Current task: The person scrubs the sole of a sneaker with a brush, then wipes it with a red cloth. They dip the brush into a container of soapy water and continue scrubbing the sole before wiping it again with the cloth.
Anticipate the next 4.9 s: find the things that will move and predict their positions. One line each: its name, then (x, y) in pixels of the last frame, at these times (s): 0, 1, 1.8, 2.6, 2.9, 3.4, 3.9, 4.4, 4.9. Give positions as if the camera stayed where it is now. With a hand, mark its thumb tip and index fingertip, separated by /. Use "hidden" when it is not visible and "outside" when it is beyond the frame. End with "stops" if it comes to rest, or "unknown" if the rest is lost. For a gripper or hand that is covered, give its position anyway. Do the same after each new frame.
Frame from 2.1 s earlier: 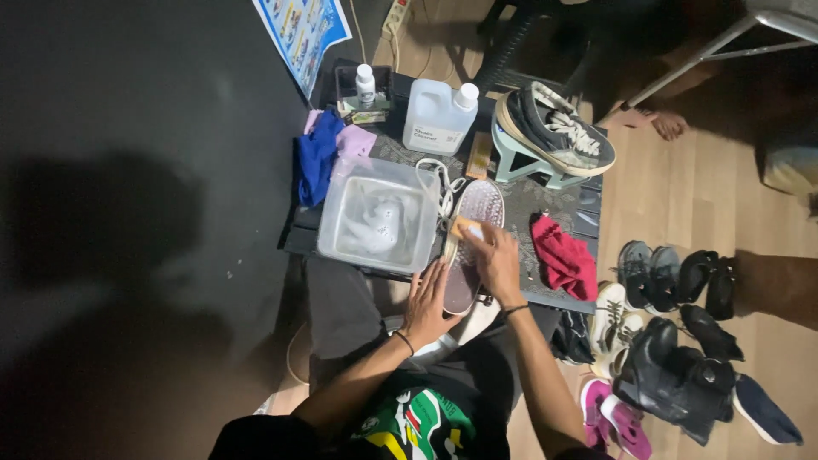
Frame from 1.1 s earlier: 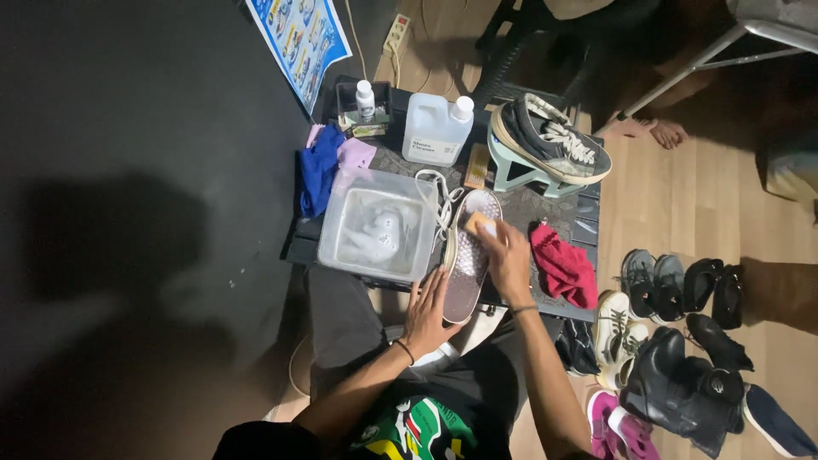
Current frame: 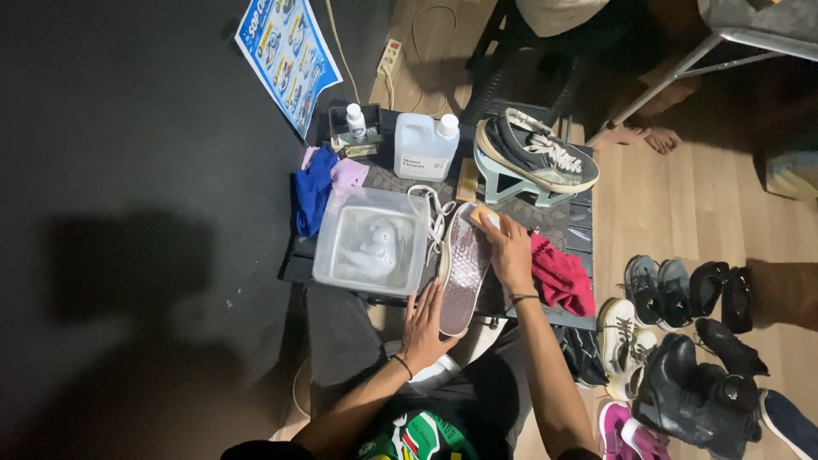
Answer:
wooden scrub brush: (486, 220) (476, 212) (474, 210) (462, 223) (457, 278) (478, 216) (470, 279) (487, 208) (456, 268)
right hand: (493, 234)/(479, 215) (480, 222)/(468, 206) (479, 221)/(466, 208) (479, 241)/(456, 224) (473, 293)/(452, 281) (485, 227)/(468, 213) (476, 294)/(463, 276) (488, 222)/(482, 203) (474, 281)/(449, 267)

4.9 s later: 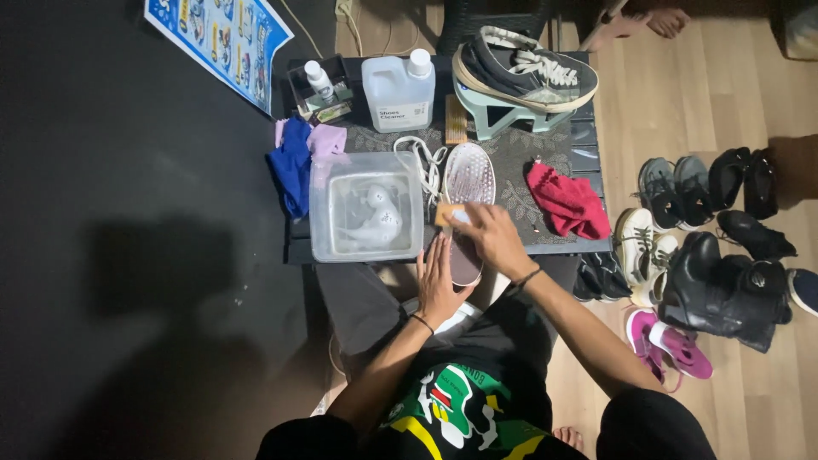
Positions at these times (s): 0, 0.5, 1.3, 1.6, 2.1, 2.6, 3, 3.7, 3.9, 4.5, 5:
dark sneaker with brown sole: (468, 201) (460, 216) (463, 217) (466, 203) (466, 216) (458, 221) (456, 220) (465, 216) (468, 201) (467, 214) (464, 217)
wooden scrub brush: (454, 216) (451, 165) (461, 160) (456, 220) (481, 151) (451, 187) (449, 190) (471, 171) (464, 218) (484, 169) (462, 184)
right hand: (475, 226)/(446, 217) (449, 183)/(439, 166) (454, 174)/(444, 156) (456, 241)/(441, 221) (473, 167)/(463, 149) (449, 202)/(436, 184) (446, 205)/(433, 188) (466, 187)/(455, 168) (463, 240)/(448, 220) (479, 188)/(469, 169) (460, 202)/(449, 187)

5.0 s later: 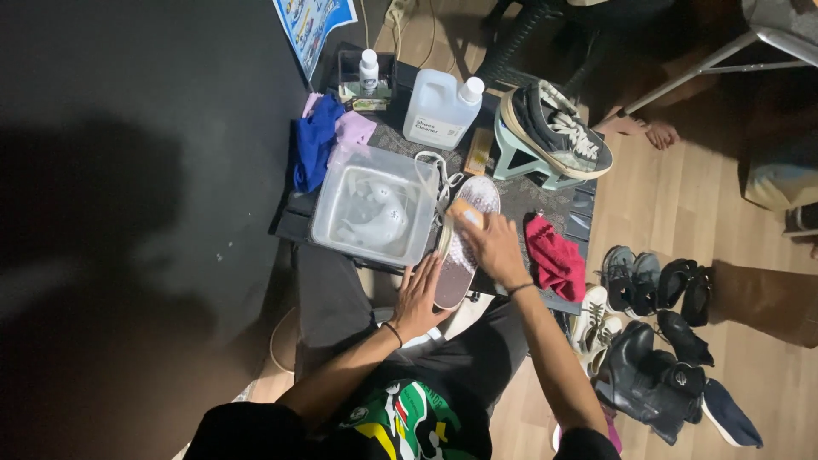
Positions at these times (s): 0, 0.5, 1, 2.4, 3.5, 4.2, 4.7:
dark sneaker with brown sole: (461, 245) (457, 249) (463, 242) (467, 241) (467, 240) (469, 220) (471, 222)
wooden scrub brush: (467, 215) (460, 223) (497, 186) (519, 251) stops
red cloth: (555, 258) (555, 258) (555, 258) (558, 252) (566, 242) (474, 247) (472, 242)
right hand: (461, 231)/(454, 213) (453, 242)/(446, 223) (485, 201)/(484, 178) (542, 271)/(546, 265) (565, 247)/(595, 229) (459, 287)/(445, 265) (470, 269)/(455, 256)

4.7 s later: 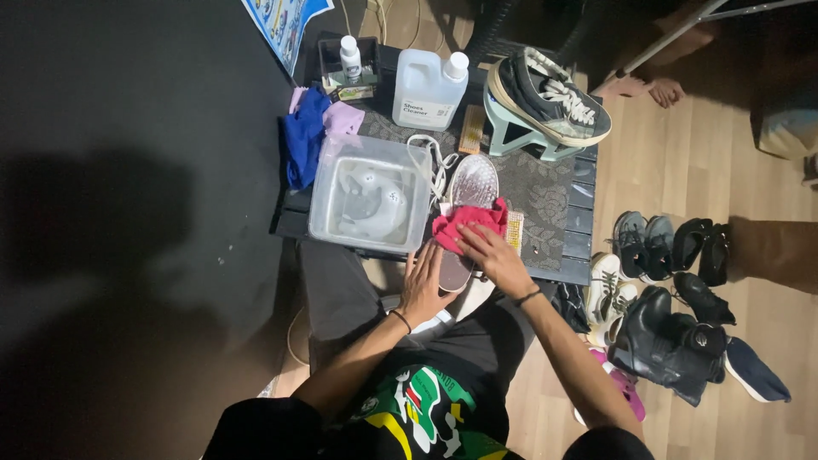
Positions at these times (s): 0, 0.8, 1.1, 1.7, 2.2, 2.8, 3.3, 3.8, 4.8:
dark sneaker with brown sole: (468, 203) (464, 217) (469, 203) (463, 215) (456, 231) (455, 239) (459, 228) (459, 236) (470, 190)
red cloth: (469, 224) (470, 230) (463, 242) (501, 230) (494, 192) (490, 177) (489, 180) (481, 202) (480, 212)
right hand: (471, 251)/(455, 239) (473, 259)/(453, 245) (488, 252)/(479, 226) (550, 232)/(536, 220) (473, 201)/(489, 173) (447, 176)/(468, 157) (470, 194)/(462, 176) (460, 218)/(442, 207) (459, 234)/(441, 218)

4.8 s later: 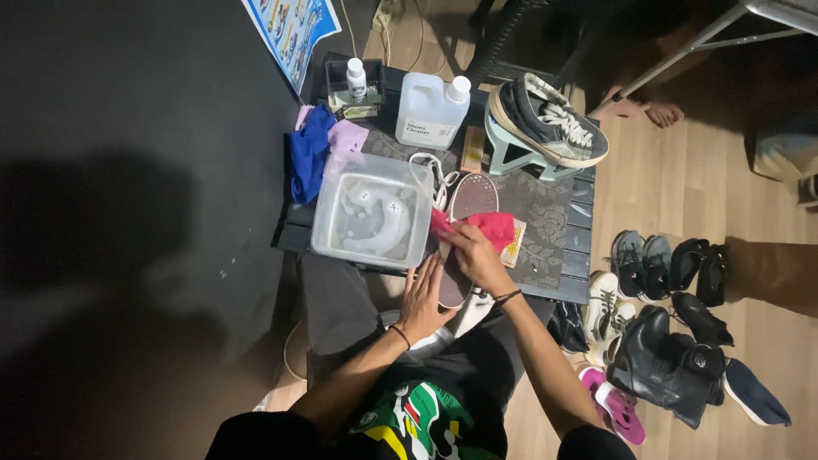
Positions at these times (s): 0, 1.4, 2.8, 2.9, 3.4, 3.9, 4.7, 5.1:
dark sneaker with brown sole: (470, 207) (462, 245) (465, 242) (463, 242) (468, 232) (462, 242) (461, 241) (457, 247)
red cloth: (481, 229) (472, 182) (492, 175) (486, 176) (473, 255) (491, 211) (491, 175) (475, 213)
right hand: (459, 250)/(442, 234) (472, 195)/(460, 185) (495, 196)/(492, 179) (484, 198)/(476, 182) (463, 286)/(449, 281) (501, 223)/(495, 206) (489, 188)/(485, 178) (463, 228)/(454, 222)

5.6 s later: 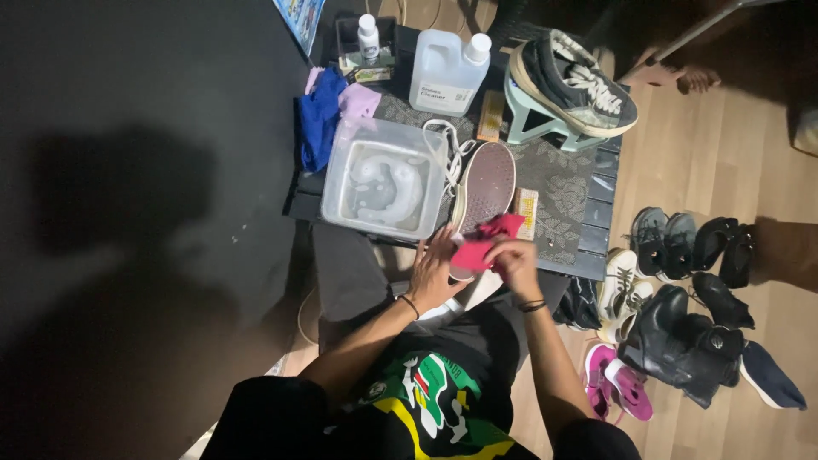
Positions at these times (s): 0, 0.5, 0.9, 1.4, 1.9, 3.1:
wooden scrub brush: (525, 212) (525, 212) (525, 212) (547, 212) (614, 227) (558, 215)
red cloth: (484, 244) (609, 176) (581, 197) stops
right hand: (495, 253)/(486, 261) (595, 199)/(622, 170) (514, 229)/(546, 215) (514, 226)/(545, 214) (573, 252)/(568, 245) (544, 231)/(531, 202)

